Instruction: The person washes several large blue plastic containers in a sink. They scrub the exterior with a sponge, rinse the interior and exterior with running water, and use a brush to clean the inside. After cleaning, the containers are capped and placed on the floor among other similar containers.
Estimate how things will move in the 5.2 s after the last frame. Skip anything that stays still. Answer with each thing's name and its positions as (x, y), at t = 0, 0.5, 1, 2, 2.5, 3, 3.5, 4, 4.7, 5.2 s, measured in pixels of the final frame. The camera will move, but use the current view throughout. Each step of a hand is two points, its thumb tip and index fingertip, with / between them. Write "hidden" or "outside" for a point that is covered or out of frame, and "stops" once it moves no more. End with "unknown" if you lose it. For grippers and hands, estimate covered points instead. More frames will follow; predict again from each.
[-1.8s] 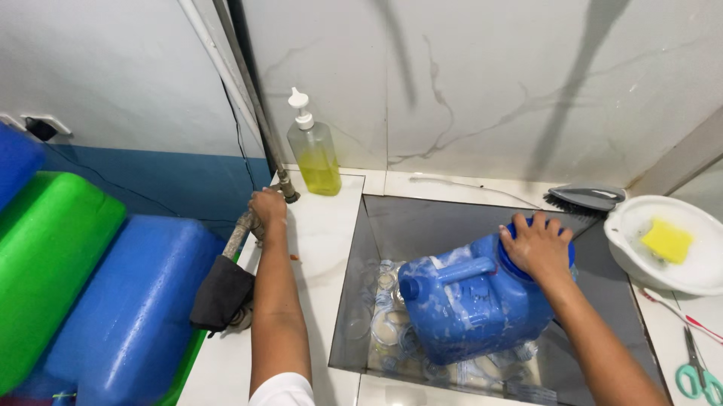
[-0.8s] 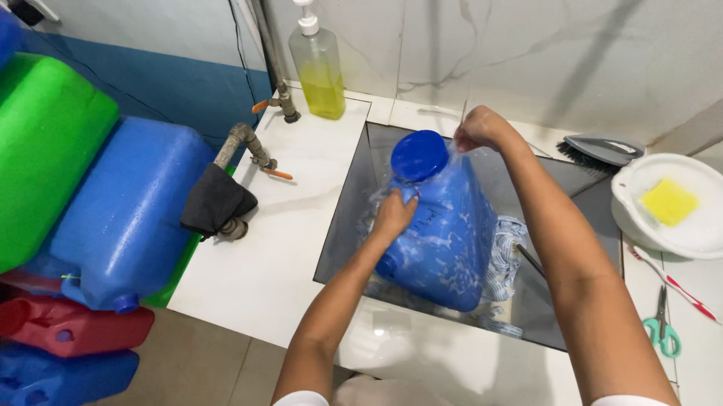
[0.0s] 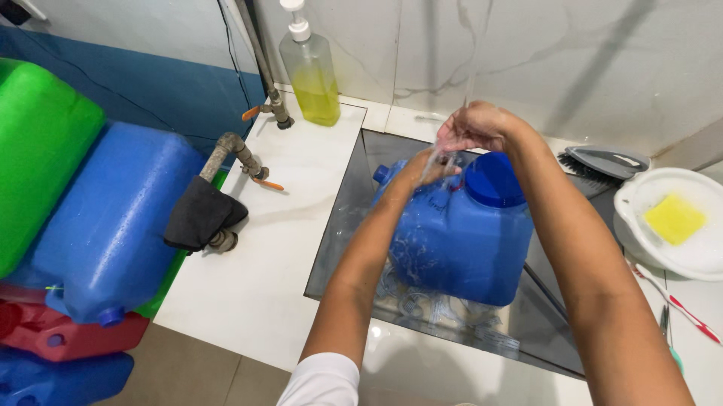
large blue plastic jerrycan: (461, 237) (470, 241) (452, 236) (448, 238) (473, 245) (475, 242) (444, 247) (428, 253) (447, 234) (445, 230)
round dark blue lid: (496, 179) (532, 206) (486, 179) (478, 169) (543, 205) (547, 208) (518, 163) (430, 122) (426, 134) (315, 205)
left hand: (466, 170)/(456, 157) (475, 199)/(485, 177) (443, 191)/(434, 174) (445, 206)/(430, 193) (475, 217)/(469, 207) (478, 210)/(474, 201) (419, 222)/(421, 216) (398, 240)/(398, 232) (446, 188)/(429, 175) (428, 191)/(411, 188)
right hand: (453, 126)/(439, 135) (443, 145)/(434, 144) (446, 137)/(442, 147) (427, 149)/(458, 121) (490, 197)/(502, 175) (498, 225)/(510, 177) (545, 140)/(502, 137) (452, 104)/(452, 91) (423, 128)/(419, 125) (347, 167)/(346, 166)

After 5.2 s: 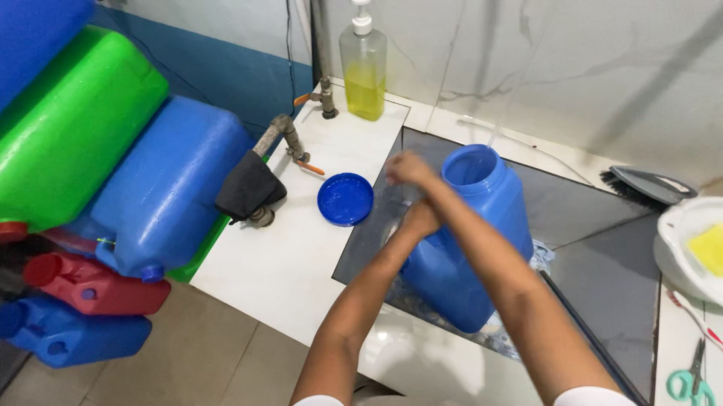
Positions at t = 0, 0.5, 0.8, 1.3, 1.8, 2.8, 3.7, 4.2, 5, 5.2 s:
large blue plastic jerrycan: (469, 242) (470, 242) (474, 246) (472, 238) (474, 238) (475, 240) (469, 244) (470, 246) (450, 129) (392, 104)
yellow sponge: (708, 248) (708, 248) (708, 248) (696, 233) (633, 134) hidden (717, 249) stops
left hand: (456, 201)/(439, 197) (458, 200)/(439, 194) (464, 202)/(448, 192) (462, 197)/(445, 193) (469, 192)/(449, 193) (468, 196)/(449, 194) (450, 207)/(434, 199) (472, 179)/(456, 195) (345, 204)/(371, 205) (252, 192)/(302, 190)
right hand: (379, 168)/(378, 167) (478, 128)/(470, 136) (490, 126)/(482, 132) (666, 228)/(709, 205) (621, 145)/(633, 126) (645, 154)/(653, 167) (490, 140)/(473, 144) (464, 182)/(468, 172) outside outside

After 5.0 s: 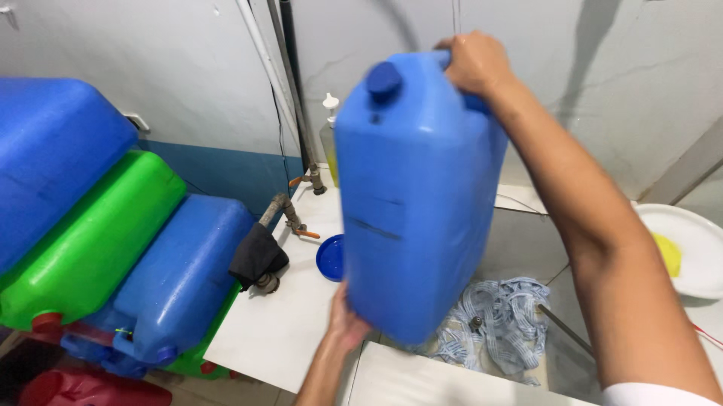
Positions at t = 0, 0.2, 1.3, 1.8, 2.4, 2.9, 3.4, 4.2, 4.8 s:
large blue plastic jerrycan: (416, 192) (366, 179) (392, 180) (505, 216) (534, 204) (470, 281) (451, 290) (478, 289) (464, 297)
left hand: (340, 269)/(364, 268) (257, 267)/(300, 259) (278, 250)/(305, 246) (436, 165)/(429, 133) (469, 146)/(467, 126) (449, 256)/(438, 233) (431, 267)/(416, 260) (470, 251)/(462, 233) (447, 253)/(450, 257)
right hand: (431, 76)/(434, 50) (428, 71)/(441, 66) unknown

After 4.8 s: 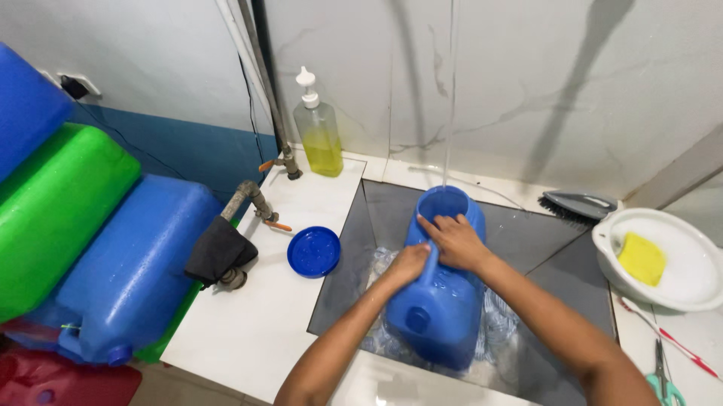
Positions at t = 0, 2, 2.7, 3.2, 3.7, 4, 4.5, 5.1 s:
large blue plastic jerrycan: (441, 288) (357, 141) (346, 177) (399, 171) (494, 218) (501, 202) (454, 278) (441, 277)
left hand: (426, 242)/(429, 245) (227, 235)/(250, 228) (218, 255)/(247, 250) (229, 210)/(250, 198) (546, 191)/(542, 126) (624, 180)/(607, 136) (431, 234)/(416, 209) (437, 264)/(422, 245)
right hand: (434, 251)/(426, 217) (427, 35)/(443, 29) (410, 64)/(432, 56) (504, 114)/(508, 121) (487, 241)/(481, 232) (493, 238)/(491, 225) (481, 238)/(505, 217) (417, 175)/(425, 185)

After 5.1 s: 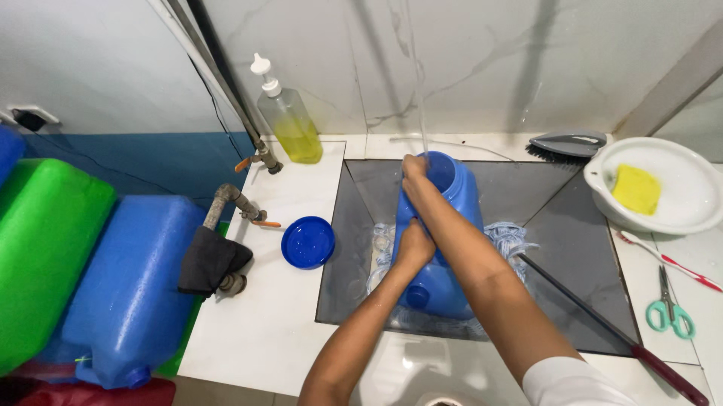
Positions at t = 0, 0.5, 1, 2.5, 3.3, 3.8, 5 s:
large blue plastic jerrycan: (441, 242) (437, 240) (442, 243) (487, 272) (426, 239) (438, 252) (318, 138)
left hand: (434, 230)/(416, 214) (426, 237)/(409, 217) (424, 234)/(424, 225) (479, 299)/(479, 298) (413, 201)/(400, 204) (389, 229)/(396, 228) (215, 272)/(245, 257)
right hand: (398, 144)/(409, 152) (399, 130)/(401, 143) (485, 269)/(487, 262) (516, 304)/(527, 310) (413, 142)/(409, 152) (416, 205)/(408, 176) outside

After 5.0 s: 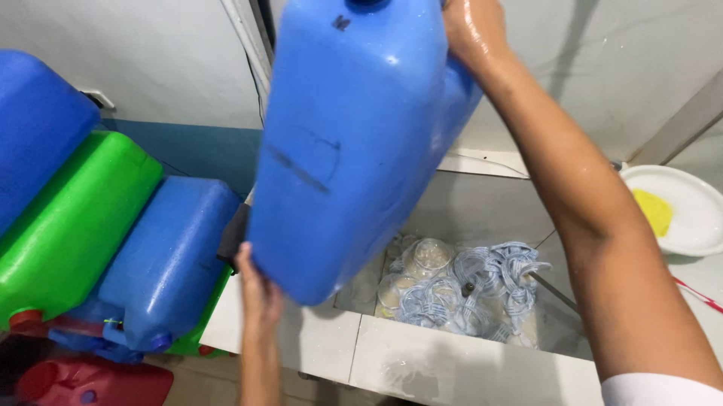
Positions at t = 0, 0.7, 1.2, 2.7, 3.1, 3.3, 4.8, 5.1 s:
large blue plastic jerrycan: (356, 141) (406, 175) (509, 187) (556, 206) (554, 204) (553, 204) (561, 170) (493, 210)
orange valve lever: (297, 215) (297, 215) (297, 215) (277, 212) (281, 212) (282, 212) (298, 215) (298, 215)
left hand: (247, 254)/(273, 245) (277, 243)/(294, 236) (313, 155)/(305, 153) (276, 188)/(256, 179) (282, 190)/(259, 178) (288, 196)/(265, 182) (373, 176)/(355, 162) (360, 247)/(344, 232)
right hand: (416, 23)/(440, 24) (473, 95)/(480, 90) (494, 222)/(485, 218) (499, 240)/(494, 228) (501, 240)/(497, 226) (502, 240)/(498, 225) (556, 211)/(554, 186) (607, 227)/(612, 201)

